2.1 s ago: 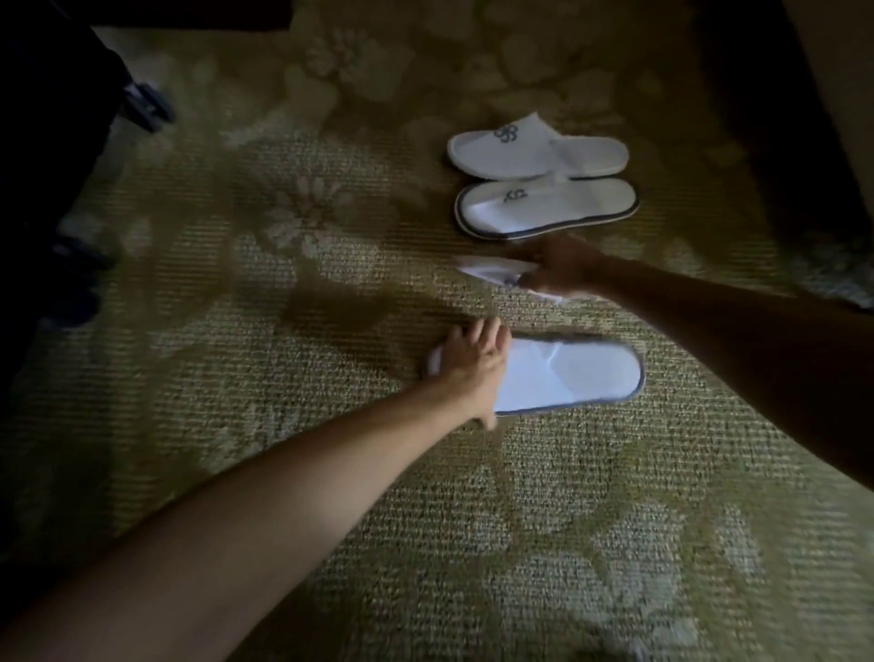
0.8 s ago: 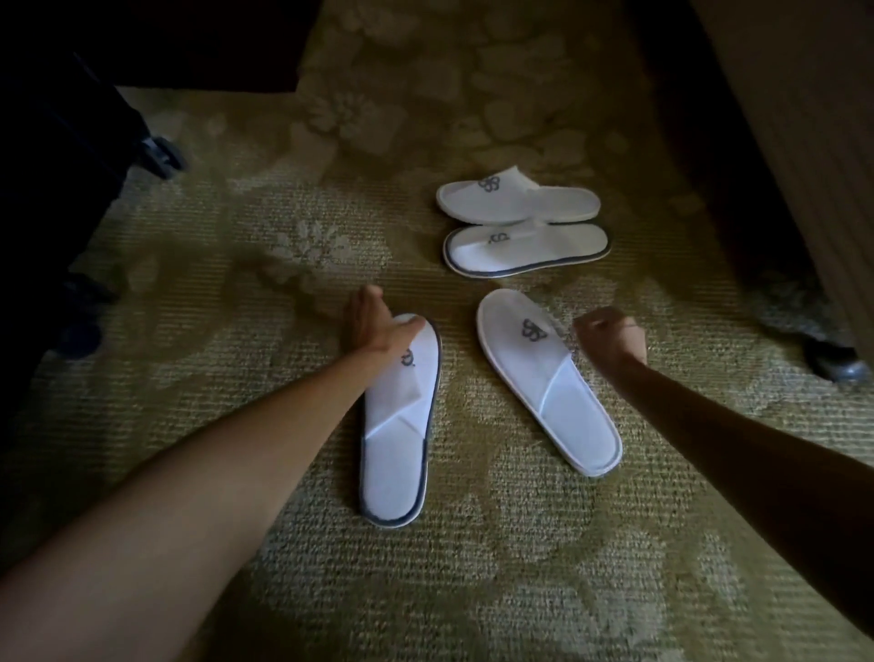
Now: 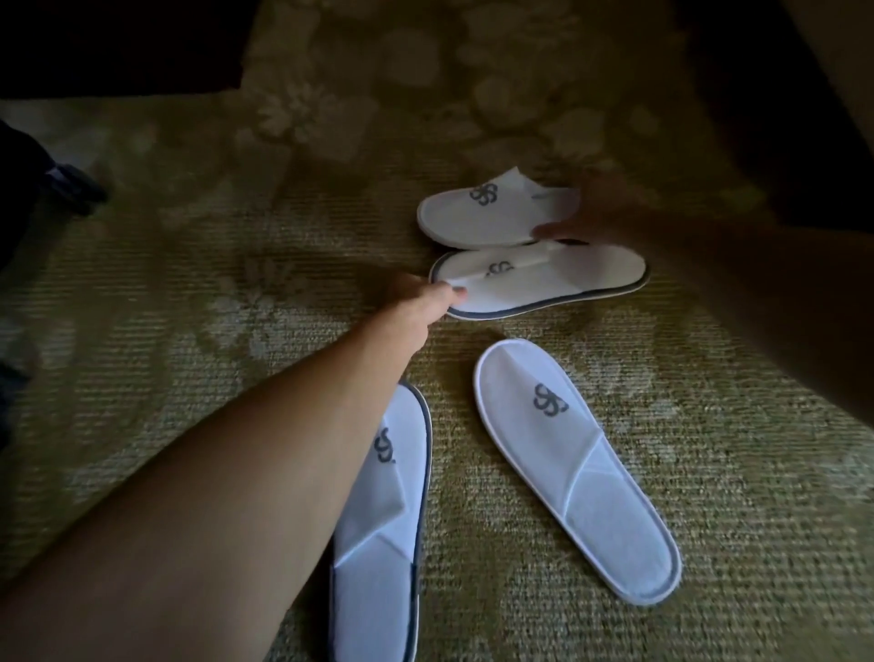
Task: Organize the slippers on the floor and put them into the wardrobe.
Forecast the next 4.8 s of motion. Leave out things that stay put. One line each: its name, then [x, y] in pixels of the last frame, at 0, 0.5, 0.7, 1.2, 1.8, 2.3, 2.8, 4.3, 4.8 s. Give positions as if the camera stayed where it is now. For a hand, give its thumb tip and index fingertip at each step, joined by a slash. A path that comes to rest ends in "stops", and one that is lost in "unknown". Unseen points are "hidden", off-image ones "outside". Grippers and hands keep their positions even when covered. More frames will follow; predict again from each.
white slipper with white trim: [576, 468] [576, 468] [576, 468] [576, 468] [576, 468] [563, 484] [538, 468] [362, 531] [358, 535]
white slipper with dark trim: [538, 278] [520, 324] [479, 321] [435, 393] outside outside outside hidden outside
white slipper with white trim: [508, 213] [555, 260] [569, 303] [629, 362] [597, 399] [592, 395] [652, 441] outside [481, 631]
left hand: [471, 295]/[440, 292] [447, 273]/[430, 288] [407, 243]/[406, 266] [354, 251]/[354, 278] [456, 533]/[428, 509] [506, 452]/[459, 379] [475, 361]/[464, 338] [369, 548]/[351, 551] [365, 554]/[369, 567]
right hand: [529, 232]/[564, 178] [550, 291]/[587, 242] [561, 330]/[599, 297] [625, 351]/[649, 347] [609, 419]/[642, 372] [608, 411]/[634, 370] [675, 455]/[664, 457] outside [489, 631]/[503, 561]

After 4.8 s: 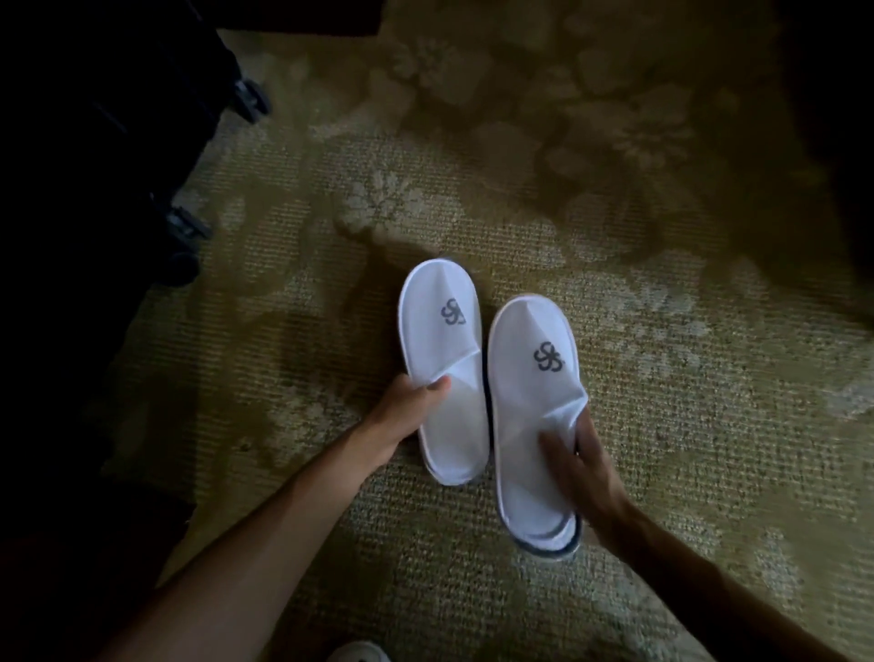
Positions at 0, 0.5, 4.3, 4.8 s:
white slipper with dark trim: hidden [318, 210] outside outside
white slipper with white trim: [445, 369] [24, 229] hidden outside
white slipper with dark trim: [549, 549] outside outside outside
white slipper with white trim: [537, 418] outside hidden outside
left hand: [448, 383]/[450, 391] [105, 321]/[206, 378] unknown
right hand: [538, 431]/[552, 399] [557, 98]/[565, 14] unknown

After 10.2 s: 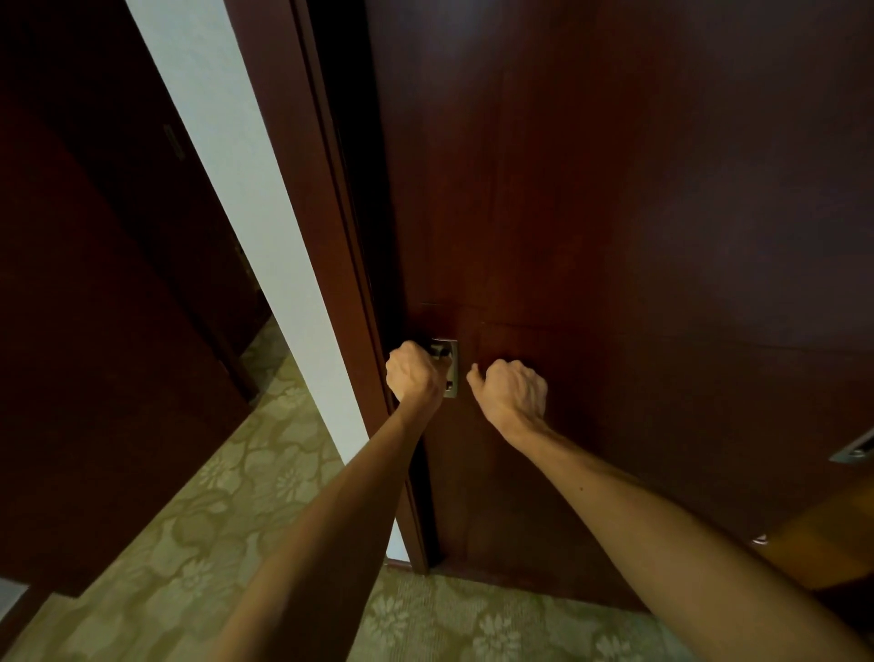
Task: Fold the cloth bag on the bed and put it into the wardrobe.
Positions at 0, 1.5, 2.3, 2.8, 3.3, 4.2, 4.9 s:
dark wooden sliding wardrobe door: [669, 321] outside outside stops
dark wooden sliding wardrobe door: [444, 280] [683, 310] [750, 328] [753, 333] [734, 337] hidden hidden
left hand: [442, 358]/[427, 365] [662, 386]/[641, 381] [745, 394]/[727, 395] [754, 403]/[742, 406] [736, 508]/[730, 520] outside outside
right hand: [474, 361]/[489, 392] [714, 391]/[736, 434] [802, 400]/[823, 445] [804, 406]/[829, 453] [777, 526]/[781, 542] outside unknown

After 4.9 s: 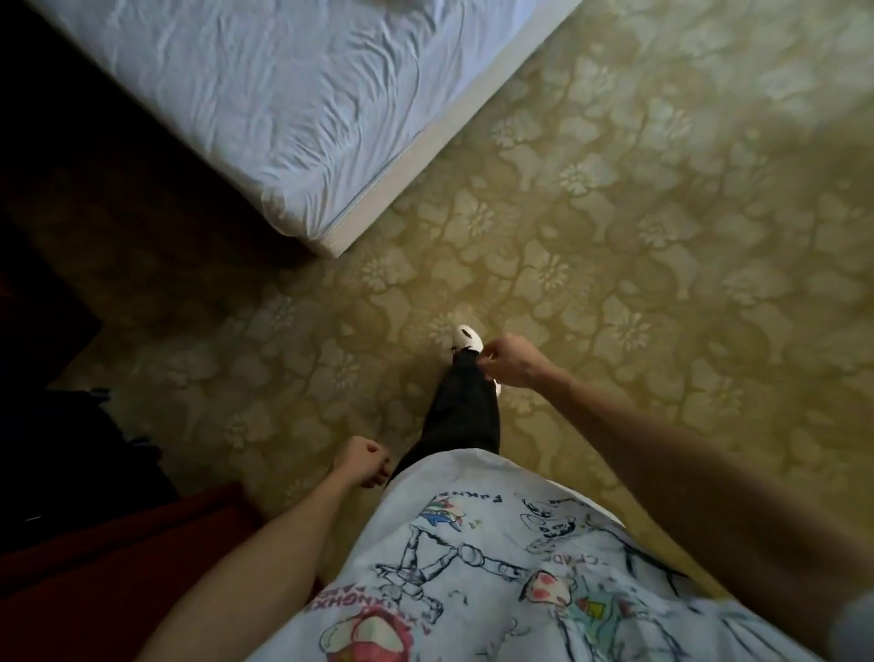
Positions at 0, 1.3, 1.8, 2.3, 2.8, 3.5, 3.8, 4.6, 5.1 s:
left hand: [382, 457]/[387, 472] [438, 16]/[447, 18] outside outside outside outside outside outside outside
right hand: [485, 365]/[485, 375] outside outside outside outside outside outside outside outside

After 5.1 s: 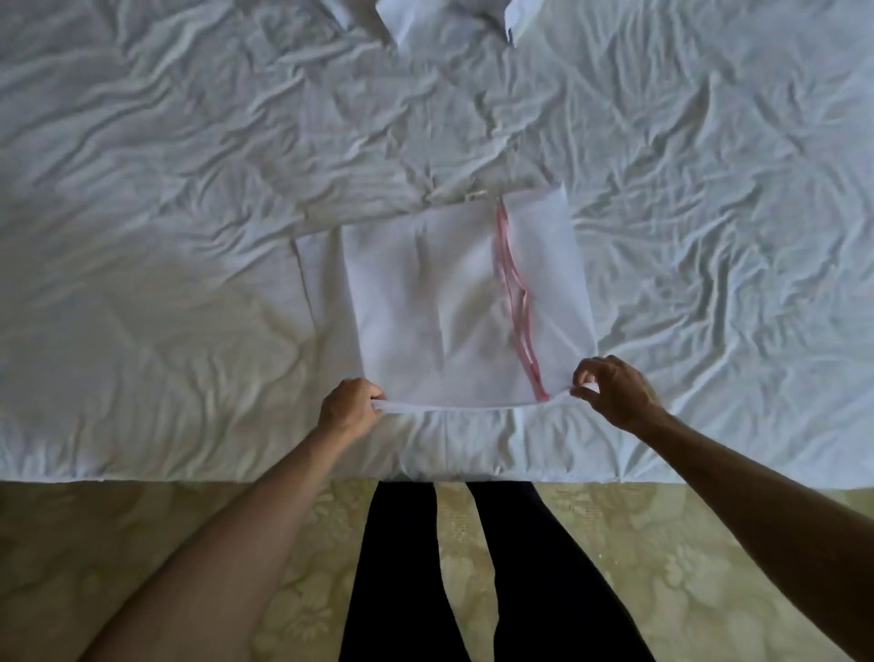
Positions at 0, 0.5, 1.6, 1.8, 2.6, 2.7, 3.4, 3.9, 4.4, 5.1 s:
white cloth bag with pink zipper: [448, 303] [442, 317] [486, 312] [506, 311] [531, 314] [527, 316] [537, 343] [530, 365] [540, 372] [538, 380]
left hand: [376, 411]/[382, 411] [345, 364]/[342, 365] [420, 193]/[419, 219] [518, 196]/[512, 219] [484, 232]/[436, 202] [477, 233]/[426, 214] [492, 311]/[484, 304] [499, 420]/[485, 405] [527, 321]/[525, 315] [579, 313]/[585, 324]
right hand: [572, 394]/[577, 388] [440, 396]/[440, 387] [480, 388]/[483, 403] [555, 386]/[553, 399] [547, 238]/[574, 206] [533, 228]/[560, 194] [570, 320]/[580, 308] [571, 411]/[573, 397] [591, 383]/[607, 389] [583, 401]/[606, 403]

